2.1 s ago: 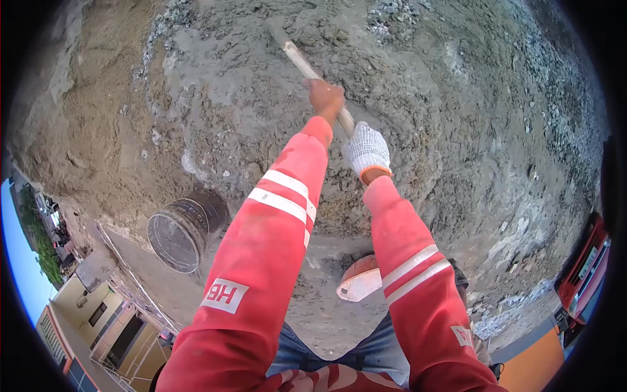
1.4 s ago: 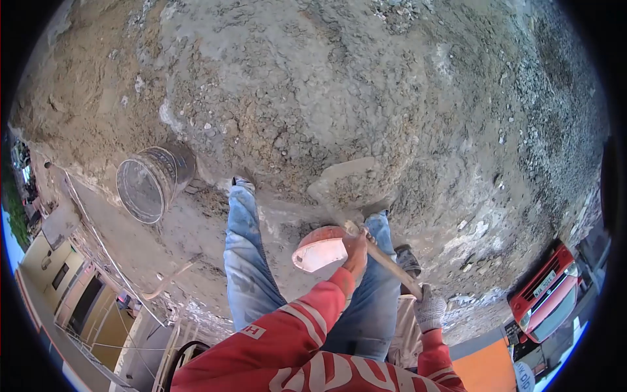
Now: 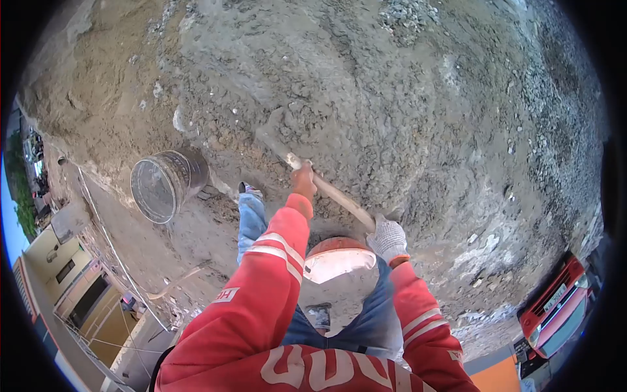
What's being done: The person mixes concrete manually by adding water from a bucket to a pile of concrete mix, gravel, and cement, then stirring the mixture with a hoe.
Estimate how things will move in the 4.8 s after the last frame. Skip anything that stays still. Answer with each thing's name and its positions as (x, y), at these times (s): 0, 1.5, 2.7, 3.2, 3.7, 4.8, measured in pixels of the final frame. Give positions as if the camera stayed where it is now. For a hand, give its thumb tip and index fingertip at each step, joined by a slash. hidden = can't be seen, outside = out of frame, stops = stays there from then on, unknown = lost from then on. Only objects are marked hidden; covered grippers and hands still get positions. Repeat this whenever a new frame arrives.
wooden-handled hoe: (296, 164) (276, 152) (145, 119) (251, 184) (381, 237) (240, 145)
left hand: (308, 160)/(308, 163) (290, 151)/(289, 153) (165, 116)/(159, 122) (275, 182)/(272, 187) (385, 230)/(384, 233) (259, 145)/(254, 147)
right hand: (369, 233)/(379, 222) (333, 231)/(343, 221) (181, 153)/(190, 144) (310, 240)/(320, 227) (445, 296)/(449, 284) (291, 217)/(302, 206)

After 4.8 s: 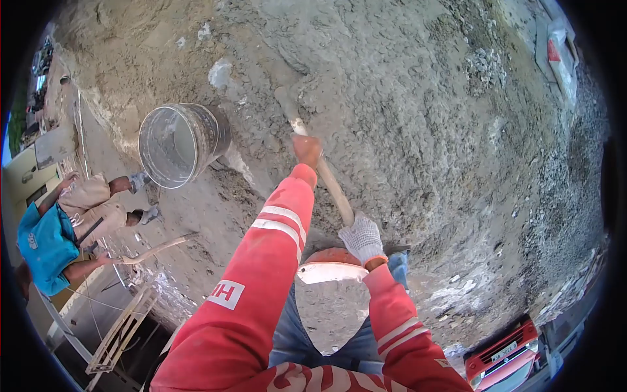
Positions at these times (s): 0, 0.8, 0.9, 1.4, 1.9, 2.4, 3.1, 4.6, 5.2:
wooden-handled hoe: (301, 131) (402, 160) (394, 96) (413, 99) (411, 179) (410, 192) (424, 144) (351, 164) (406, 235)
left hand: (317, 138)/(308, 137) (408, 165)/(404, 166) (399, 104)/(389, 100) (412, 117)/(391, 96) (420, 199)/(415, 189) (409, 208)/(401, 206) (416, 164)/(410, 153) (350, 139)/(343, 136) (407, 230)/(401, 231)
right hand: (344, 230)/(355, 221) (420, 261)/(426, 251) (414, 209)/(422, 199) (403, 189)/(410, 187) (382, 267)/(392, 261) (379, 275)/(386, 272) (377, 228)/(381, 228) (370, 252)/(378, 246) (436, 312)/(442, 305)

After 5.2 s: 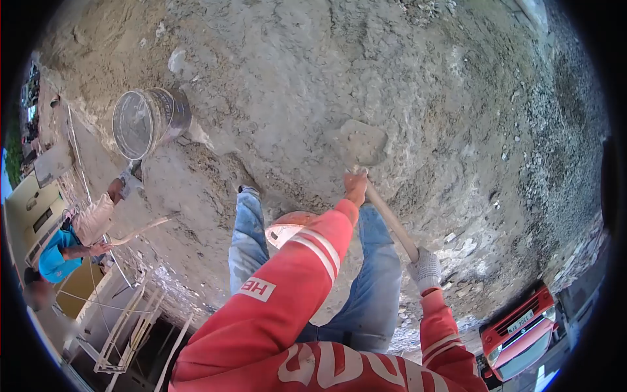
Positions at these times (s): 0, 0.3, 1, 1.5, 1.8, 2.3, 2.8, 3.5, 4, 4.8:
wooden-handled hoe: (359, 172) (234, 94) (253, 136) (346, 218) (305, 117) (219, 118) (343, 195) (369, 44) (371, 166) (342, 135)
left hand: (363, 171)/(358, 173) (246, 95)/(236, 93) (274, 141)/(273, 145) (358, 211)/(356, 211) (317, 121)/(315, 125) (238, 124)/(235, 126) (353, 193)/(355, 195) (376, 55)/(372, 55) (370, 183)/(364, 178) (351, 140)/(348, 142)
right hand: (410, 264)/(418, 254) (281, 196)/(296, 179) (292, 213)/(293, 206) (414, 291)/(420, 276) (338, 221)/(349, 208) (244, 203)/(258, 197) (429, 252)/(431, 239) (369, 155)/(380, 152) (324, 243)/(336, 245) (372, 220)/(383, 210)

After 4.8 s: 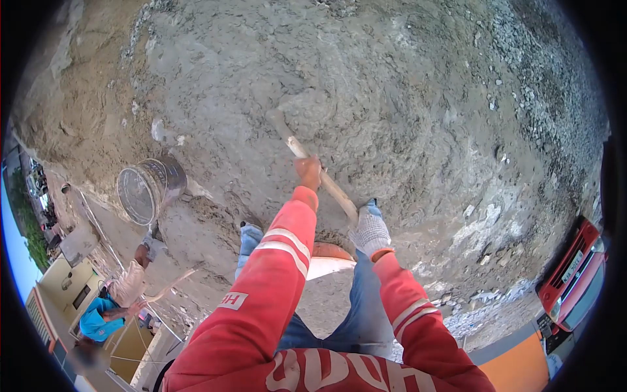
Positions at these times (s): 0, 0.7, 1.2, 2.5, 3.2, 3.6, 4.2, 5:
wooden-handled hoe: (301, 153) (274, 135) (147, 18) (150, 47) (162, 50) (253, 126) (127, 59) (202, 119)
left hand: (316, 153)/(313, 156) (287, 137)/(286, 141) (164, 26)/(147, 25) (158, 52)/(146, 54) (171, 64)/(165, 62) (268, 146)/(261, 147) (141, 69)/(134, 69) (227, 132)/(221, 135)
right hand: (352, 224)/(362, 211) (321, 208)/(330, 199) (153, 45)/(163, 47) (173, 112)/(183, 107) (170, 91)/(167, 94) (254, 216)/(259, 217) (143, 110)/(145, 111) (215, 173)/(219, 177)

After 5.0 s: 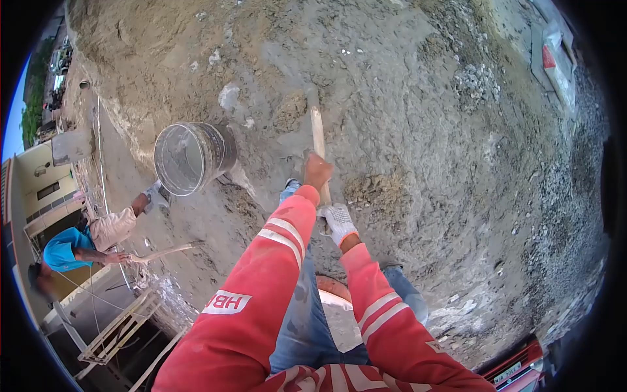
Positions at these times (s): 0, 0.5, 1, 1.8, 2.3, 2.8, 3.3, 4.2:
wooden-handled hoe: (318, 139) (351, 224) (213, 63) (346, 230) (220, 92) (293, 164) (380, 275) (423, 196)
left hand: (332, 165)/(321, 161) (360, 240)/(358, 239) (229, 65)/(218, 65) (356, 234)/(354, 237) (235, 111)/(224, 106) (312, 183)/(307, 183) (392, 276)/(389, 274) (418, 205)/(414, 203)
right hand: (317, 210)/(320, 216) (350, 322)/(359, 313) (225, 113)/(236, 107) (357, 320)/(372, 310) (237, 164)/(240, 167) (295, 236)/(293, 241) (418, 340)/(425, 328) (387, 273)/(395, 274)

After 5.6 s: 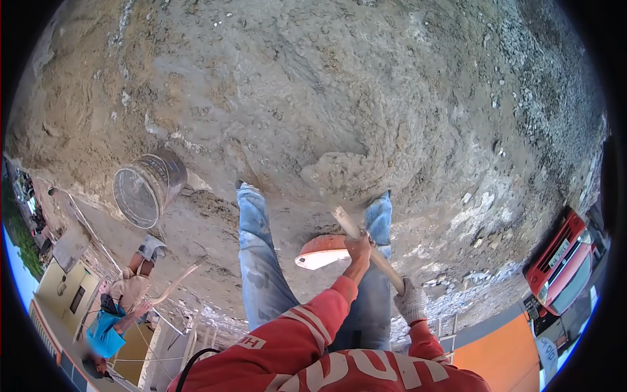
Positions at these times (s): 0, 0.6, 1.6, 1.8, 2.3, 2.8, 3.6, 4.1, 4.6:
wooden-handled hoe: (351, 227) (181, 76) (409, 119) (421, 108) (308, 149) (325, 61) (280, 147) (126, 134) (164, 135)
left hand: (364, 224)/(364, 226) (210, 86)/(191, 86) (424, 129)/(420, 124) (419, 125)/(409, 118) (323, 162)/(308, 153) (331, 84)/(312, 70) (294, 150)/(291, 152) (124, 228)/(137, 214) (159, 237)/(156, 226)
right hand: (395, 293)/(402, 283) (218, 145)/(230, 137) (410, 234)/(419, 222) (375, 202)/(386, 199) (304, 258)/(317, 249) (319, 156)/(333, 155) (313, 237)/(326, 226) (128, 176)/(133, 174) (132, 141)/(134, 145)

